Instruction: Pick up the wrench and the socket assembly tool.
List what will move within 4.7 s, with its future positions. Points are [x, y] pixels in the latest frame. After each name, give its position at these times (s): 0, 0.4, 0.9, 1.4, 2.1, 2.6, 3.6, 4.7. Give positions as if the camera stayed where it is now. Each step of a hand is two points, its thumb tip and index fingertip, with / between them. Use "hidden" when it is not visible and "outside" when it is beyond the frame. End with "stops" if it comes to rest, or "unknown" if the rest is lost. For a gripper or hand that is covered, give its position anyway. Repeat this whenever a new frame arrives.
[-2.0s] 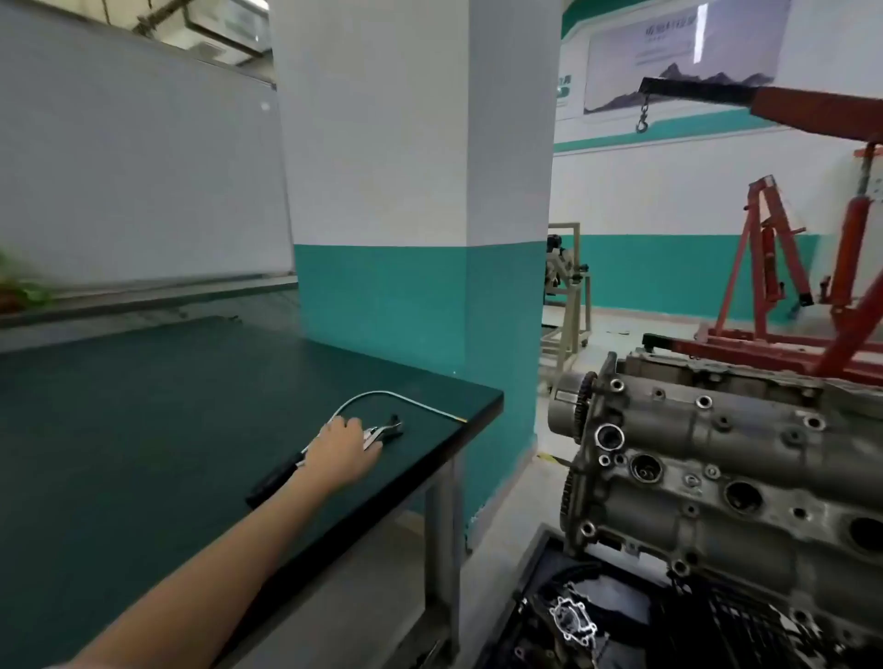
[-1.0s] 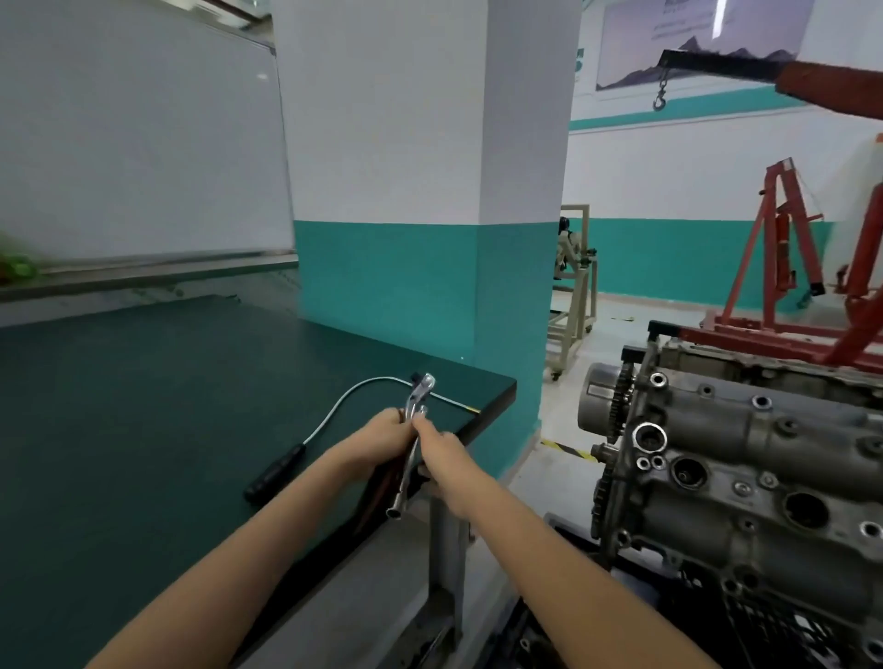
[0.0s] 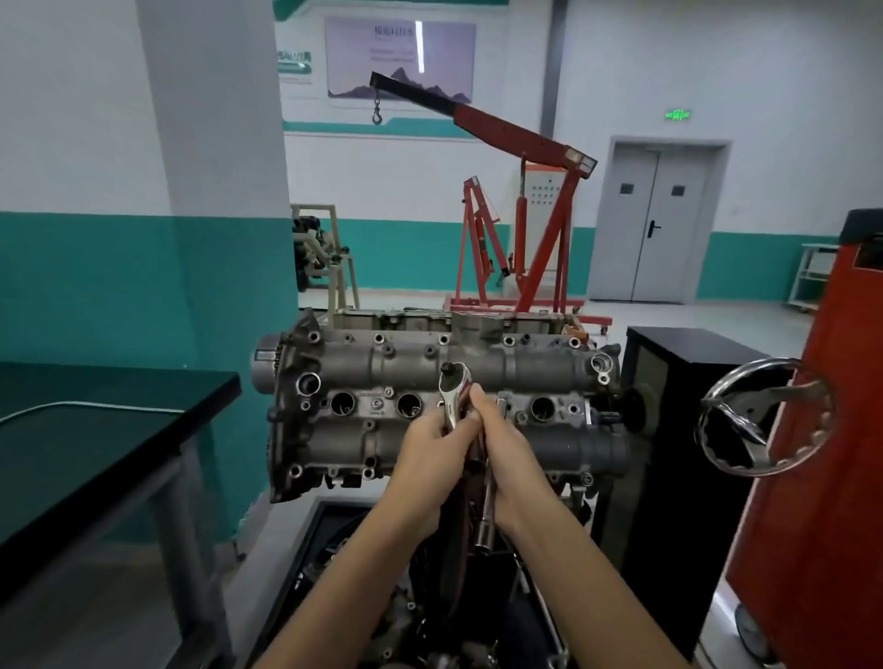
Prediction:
ratchet wrench with black and red handle: [453, 462] [411, 449] [380, 453] [375, 457] [382, 432] [400, 440] [376, 413] [356, 450]
long chrome extension bar: [488, 483] [486, 462] [494, 464] [448, 474] [420, 433] [428, 429] [494, 386] [489, 407]
chrome deep socket: hidden [474, 417] [460, 428] [452, 446] [429, 480] [431, 466] hidden [443, 432]
left hand: [477, 408]/[489, 414] [438, 405]/[441, 402] [423, 387]/[410, 389] [424, 372]/[413, 398] [430, 349]/[420, 367] [445, 356]/[428, 376] [400, 400]/[398, 389] [414, 393]/[411, 353]
right hand: [463, 386]/[439, 405] [484, 376]/[452, 399] [442, 392]/[429, 410] [412, 438]/[448, 458] [392, 487]/[432, 494] [396, 456]/[426, 472] [438, 383]/[433, 399] [441, 374]/[426, 382]

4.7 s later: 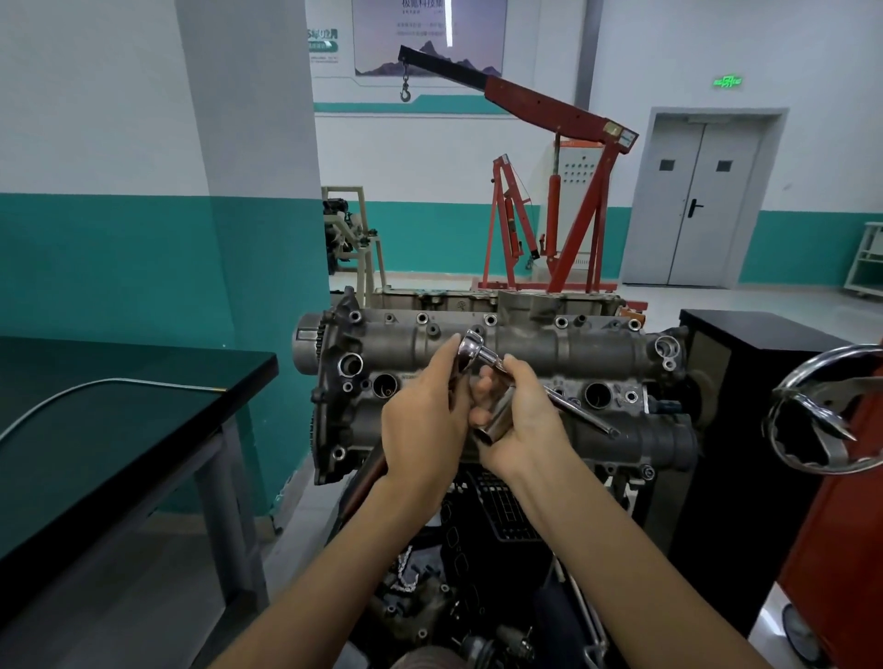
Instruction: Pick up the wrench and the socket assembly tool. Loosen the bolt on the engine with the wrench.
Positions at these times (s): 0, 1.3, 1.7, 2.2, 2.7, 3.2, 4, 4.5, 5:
ratchet wrench with black and red handle: [407, 435] [330, 451] [313, 445] [296, 439] [272, 390] [247, 480] [406, 449] [362, 476] [426, 450]
long chrome extension bar: [544, 392] [436, 357] [431, 360] [430, 371] [394, 357] hidden hidden hidden hidden
chrome deep socket: [495, 418] [529, 368] [520, 368] hidden hidden hidden hidden hidden hidden
left hand: [465, 376]/[462, 333] [381, 343]/[357, 363] [375, 341]/[348, 357] [385, 340]/[355, 351] [369, 319]/[342, 332] [359, 346]/[340, 350] [363, 399]/[382, 384] [315, 383]/[330, 396] [364, 390]/[368, 396]
right hand: [492, 356]/[477, 364] [548, 316]/[515, 377] [526, 321]/[522, 389] [503, 340]/[535, 407] [448, 336]/[457, 399] [372, 349]/[369, 386] [371, 441]/[376, 455] [318, 415]/[332, 431] [326, 367]/[363, 414]

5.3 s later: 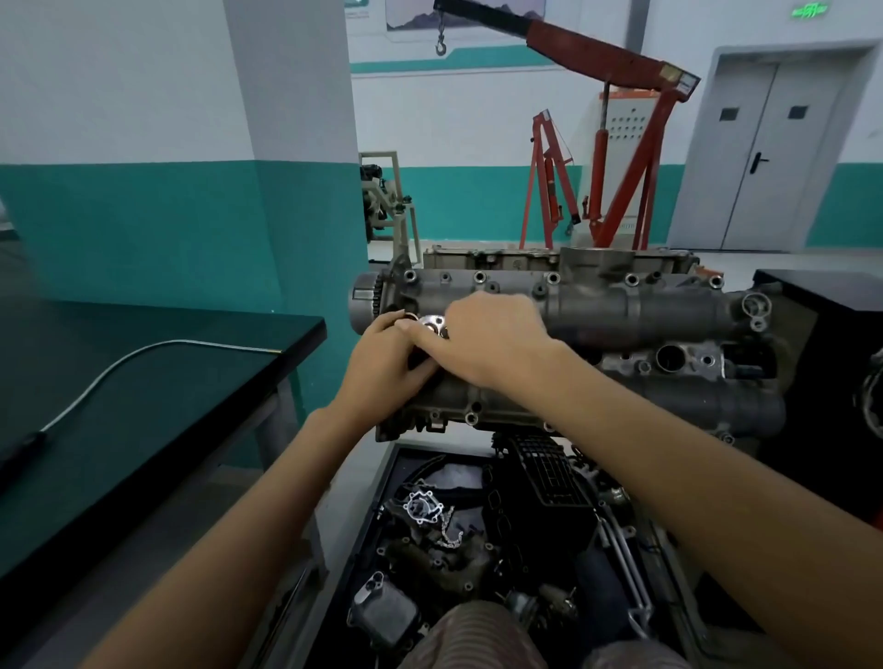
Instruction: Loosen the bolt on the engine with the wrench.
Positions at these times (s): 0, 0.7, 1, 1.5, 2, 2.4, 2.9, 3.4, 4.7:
ratchet wrench with black and red handle: [517, 345] [481, 415] [537, 342] [538, 348] [504, 383] [538, 353] [491, 408] [446, 433] [540, 347]
left hand: [431, 348]/[431, 348] [418, 358]/[412, 372] [427, 354]/[413, 366] [422, 360]/[415, 372] [422, 360]/[418, 374] [421, 357]/[418, 371] stops
right hand: [392, 313]/[462, 351] [402, 316]/[426, 373] [395, 315]/[456, 344] [401, 313]/[459, 346] [399, 288]/[439, 363] [401, 302]/[453, 352] [416, 287]/[427, 371] [406, 312]/[405, 377] [394, 290]/[456, 349]

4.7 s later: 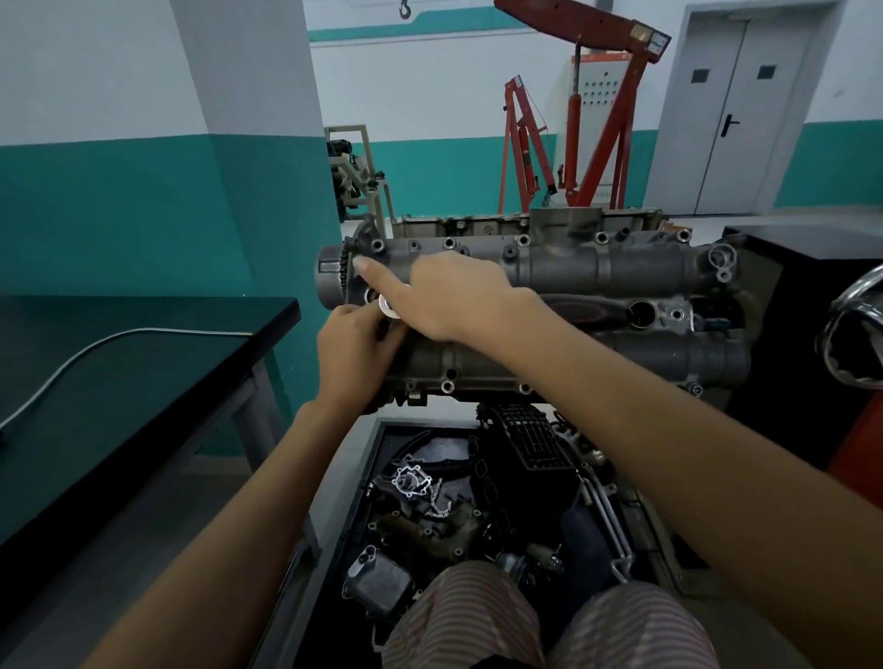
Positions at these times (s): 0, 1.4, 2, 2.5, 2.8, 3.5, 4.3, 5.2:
ratchet wrench with black and red handle: [510, 309] [504, 302] [499, 275] [498, 262] [402, 405] [413, 406] [509, 300] [445, 398]
left hand: [396, 321]/[385, 337] [391, 317]/[392, 326] [404, 307]/[403, 325] [413, 308]/[396, 316] [389, 319]/[378, 342] [382, 322]/[375, 344] [401, 316]/[384, 328] [408, 310]/[389, 324]
right hand: [355, 255]/[425, 315] [344, 265]/[422, 315] [340, 276]/[426, 314] [352, 259]/[436, 294] [377, 273]/[368, 345] [371, 299]/[376, 344] [407, 301]/[431, 287] [406, 373]/[408, 375]

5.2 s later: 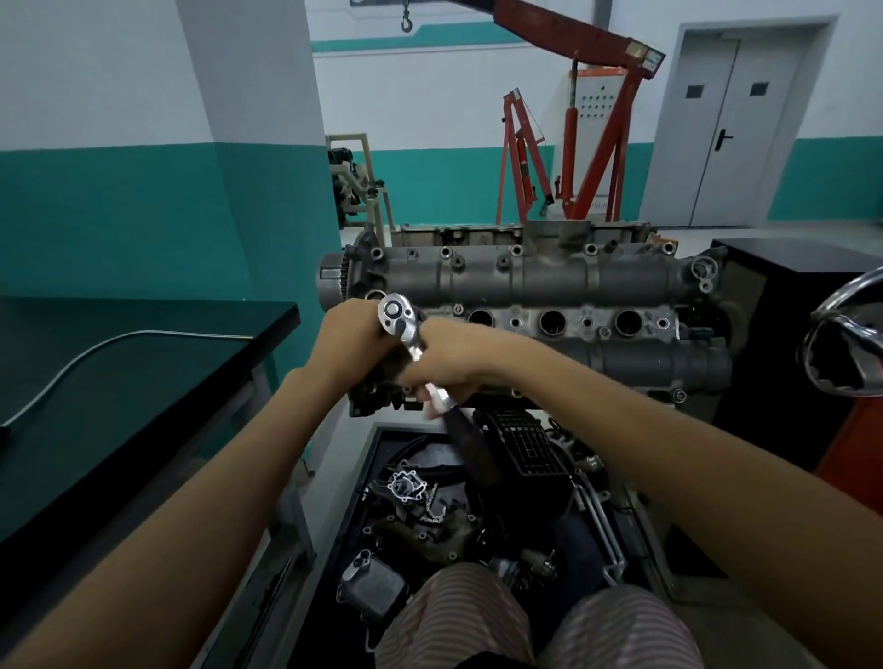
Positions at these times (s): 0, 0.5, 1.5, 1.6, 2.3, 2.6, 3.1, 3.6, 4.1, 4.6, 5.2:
ratchet wrench with black and red handle: [440, 400] [385, 401] [492, 266] [479, 369] [423, 403] [484, 244] [485, 354] [398, 405] [454, 391] [500, 324] [490, 352]
left hand: [405, 316]/[388, 329] [390, 321]/[374, 339] [409, 312]/[390, 324] [402, 316]/[384, 332] [392, 320]/[378, 335] [414, 313]/[395, 311] [420, 319]/[400, 319] [387, 330]/[374, 343] [393, 325]/[378, 342] [408, 316]/[383, 336] [401, 320]/[380, 339]
right hand: [403, 375]/[405, 377] [373, 372]/[377, 372] [431, 313]/[427, 275] [415, 347]/[428, 317] [378, 380]/[384, 373] [452, 267]/[446, 243] [436, 339]/[445, 336] [365, 368]/[375, 367] [380, 370]/[398, 356] [420, 349]/[433, 310] [407, 354]/[425, 332]

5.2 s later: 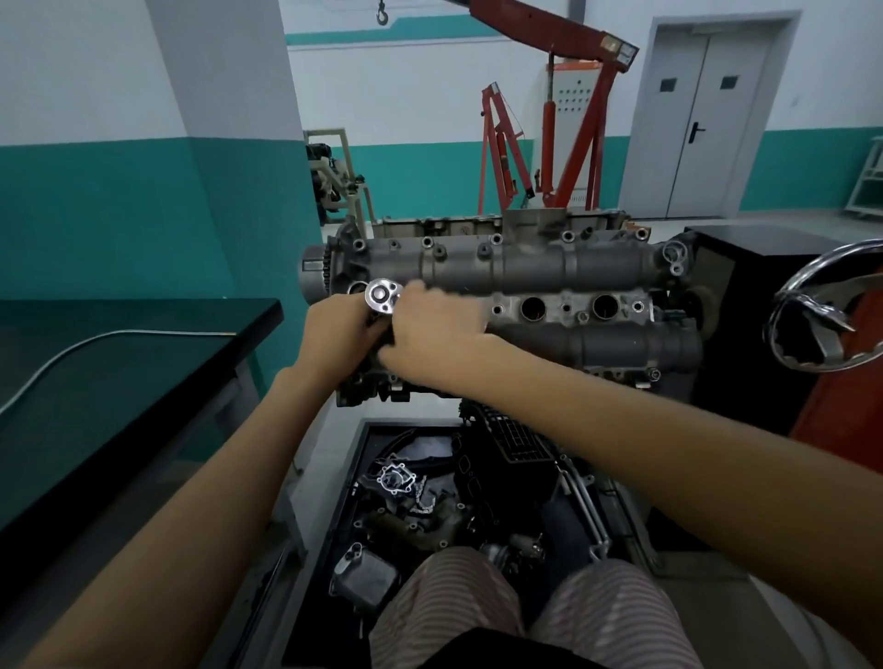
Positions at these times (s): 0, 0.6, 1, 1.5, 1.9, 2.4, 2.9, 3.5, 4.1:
ratchet wrench with black and red handle: [473, 338] [396, 395] [478, 312] [479, 291] [455, 349] [440, 374] [423, 388] [393, 395] [422, 388]
left hand: [385, 310]/[364, 329] [369, 318]/[366, 337] [373, 318]/[362, 333] [381, 308]/[363, 325] [383, 312]/[366, 326] [384, 308]/[384, 320] [368, 313]/[365, 331] [365, 324]/[361, 333] [370, 320]/[362, 335]
right hand: [391, 342]/[408, 320] [340, 345]/[352, 347] [374, 309]/[400, 309] [344, 265]/[409, 300] [362, 259]/[384, 323] [373, 257]/[374, 318] [363, 290]/[373, 329] [360, 314]/[369, 327] [365, 331]/[379, 323]

